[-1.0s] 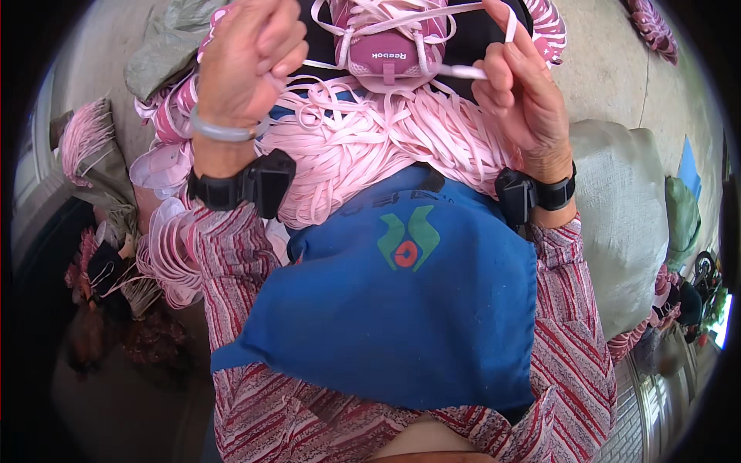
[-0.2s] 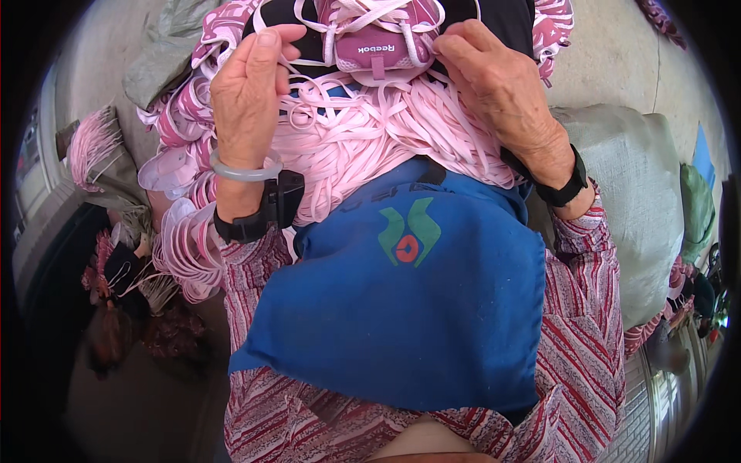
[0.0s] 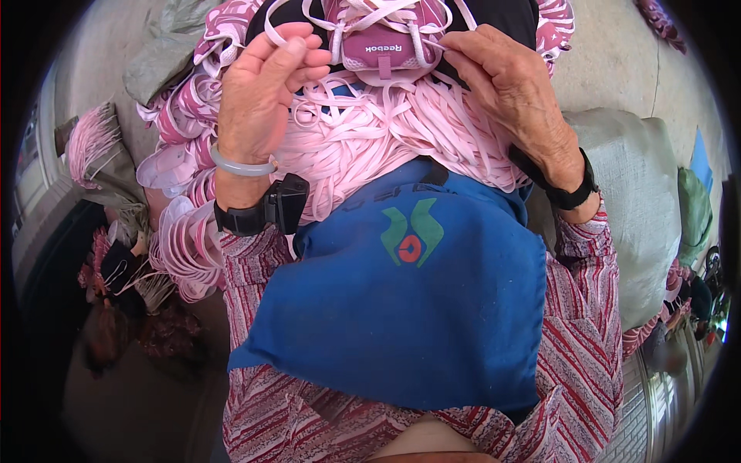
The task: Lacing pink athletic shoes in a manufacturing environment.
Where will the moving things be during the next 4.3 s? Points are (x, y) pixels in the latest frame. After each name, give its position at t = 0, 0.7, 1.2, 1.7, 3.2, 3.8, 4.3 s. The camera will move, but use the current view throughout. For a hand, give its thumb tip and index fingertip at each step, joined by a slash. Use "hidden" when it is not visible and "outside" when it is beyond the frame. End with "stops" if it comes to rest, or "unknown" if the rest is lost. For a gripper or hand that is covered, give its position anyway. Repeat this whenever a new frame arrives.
pink Reebok shoe upper with lacing: (383, 23) (380, 25) (379, 27) (389, 17) outside outside outside
pale pink shoelace: (380, 14) (383, 14) (396, 10) (408, 3) outside (393, 0) (367, 22)
left hand: (277, 30)/(304, 22) (312, 40)/(313, 29) (342, 37)/(333, 35) (348, 32)/(345, 25) (355, 29)/(348, 17) (421, 91)/(408, 85) (424, 91)/(403, 81)
right hand: (457, 56)/(450, 38) (450, 39)/(459, 36) (462, 36)/(475, 27) (450, 47)/(457, 33) (372, 42)/(377, 34) outside outside

